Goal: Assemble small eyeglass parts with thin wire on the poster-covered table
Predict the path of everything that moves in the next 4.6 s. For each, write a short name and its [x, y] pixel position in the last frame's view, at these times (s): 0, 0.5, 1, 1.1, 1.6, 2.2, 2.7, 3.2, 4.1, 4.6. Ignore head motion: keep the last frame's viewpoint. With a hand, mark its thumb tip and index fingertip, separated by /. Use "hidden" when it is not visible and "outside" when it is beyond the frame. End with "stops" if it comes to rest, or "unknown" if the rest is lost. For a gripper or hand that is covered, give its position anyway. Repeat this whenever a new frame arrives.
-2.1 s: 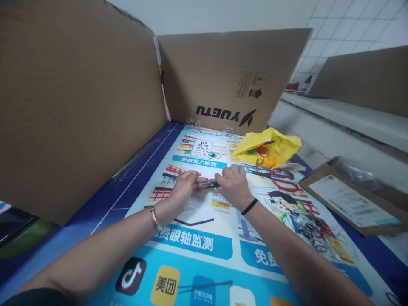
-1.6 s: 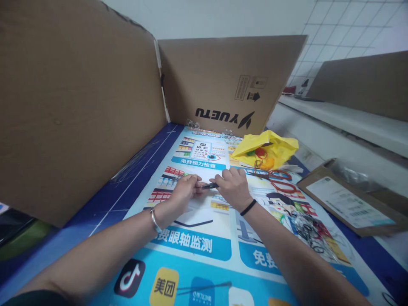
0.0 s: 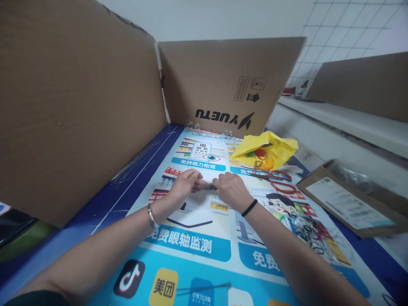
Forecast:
yellow-handled pliers: [211, 187] [213, 190] [209, 188] [209, 189] [206, 190] [206, 192] [207, 188] [207, 193] [206, 194] [205, 198]
small eyeglass part with thin wire: [201, 184] hidden hidden hidden hidden hidden hidden hidden [178, 171] [181, 177]
left hand: [201, 173]/[202, 178] [206, 176]/[208, 182] [202, 175]/[203, 173] [203, 177]/[205, 174] [205, 182]/[208, 177] [206, 181]/[208, 177] [203, 173]/[209, 171] [206, 180]/[215, 176] [176, 173]/[177, 176] [181, 179]/[182, 179]
right hand: [216, 186]/[217, 187] [216, 191]/[219, 192] [212, 180]/[217, 184] [213, 180]/[216, 185] [208, 183]/[213, 185] [208, 183]/[212, 186] [213, 188]/[213, 190] [210, 195]/[212, 197] [209, 189]/[210, 191] [209, 191]/[209, 194]

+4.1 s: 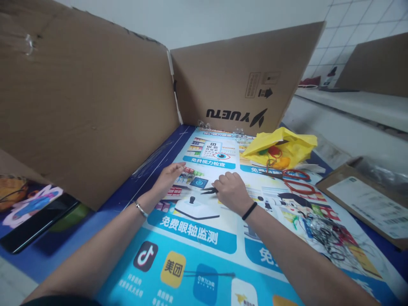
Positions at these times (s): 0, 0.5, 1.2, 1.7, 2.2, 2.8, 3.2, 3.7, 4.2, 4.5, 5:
yellow-handled pliers: [214, 190] [213, 193] [212, 194] [210, 196] [210, 196] [210, 193] [209, 187] [213, 183] [223, 176] [222, 179] [220, 182]
small eyeglass part with thin wire: [187, 167] [191, 173] [189, 174] [192, 176] hidden hidden hidden hidden hidden hidden hidden
small eyeglass part with thin wire: hidden hidden hidden hidden hidden hidden hidden [201, 183] [212, 178] stops
left hand: [185, 169]/[186, 172] [190, 175]/[192, 175] [186, 175]/[188, 173] [190, 181]/[192, 183] [197, 221]/[194, 226] [198, 213]/[196, 216] [195, 191]/[198, 191] [200, 181]/[200, 181] [210, 174]/[213, 177] [210, 176]/[212, 179] [210, 176]/[210, 181]
right hand: [217, 185]/[218, 188] [216, 187]/[217, 190] [214, 189]/[216, 191] [214, 190]/[215, 192] [214, 190]/[215, 192] [214, 188]/[215, 190] [207, 190]/[204, 190] [206, 184]/[208, 189] [215, 178]/[215, 182] [214, 180]/[214, 184] [213, 183]/[214, 186]

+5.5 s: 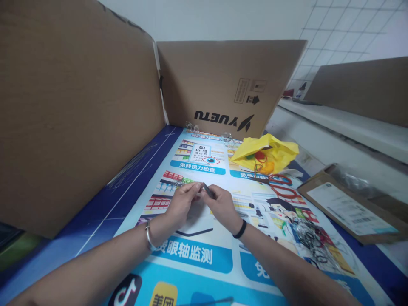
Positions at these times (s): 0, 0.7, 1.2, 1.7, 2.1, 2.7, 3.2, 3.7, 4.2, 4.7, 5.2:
yellow-handled pliers: [209, 192] [212, 195] [211, 194] [210, 193] [209, 194] [214, 196] [215, 193] [208, 196] [204, 197] stops
right hand: [202, 192]/[204, 198] [211, 187]/[218, 189] [211, 187]/[218, 188] [212, 187]/[216, 189] [216, 192]/[216, 193] [215, 199]/[217, 201] [218, 196]/[220, 196] [212, 187]/[216, 190] [210, 188]/[213, 191] stops

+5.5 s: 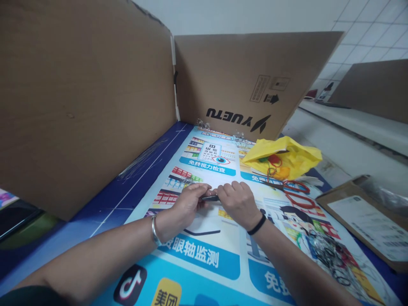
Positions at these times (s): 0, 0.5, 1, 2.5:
yellow-handled pliers: [214, 198] [214, 197] [217, 197] [226, 186]
right hand: [219, 189]/[223, 194] [222, 194]/[222, 197] [223, 199]/[224, 201] [216, 190]/[217, 194]

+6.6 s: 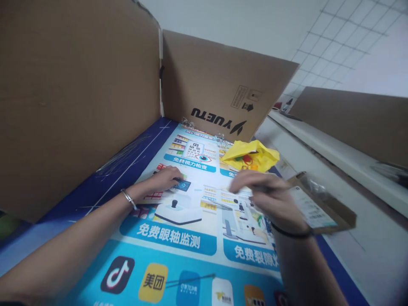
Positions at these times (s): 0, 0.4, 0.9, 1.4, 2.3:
yellow-handled pliers: [263, 188] [194, 197] [191, 200] [197, 200] [197, 200]
left hand: [177, 182]/[183, 182] [180, 184]/[182, 185] [181, 184]/[181, 184] [181, 173]/[182, 173] [281, 263]/[287, 264]
right hand: [224, 190]/[222, 189] [187, 203]/[196, 196] [183, 201]/[192, 192] [240, 286]/[242, 274] outside

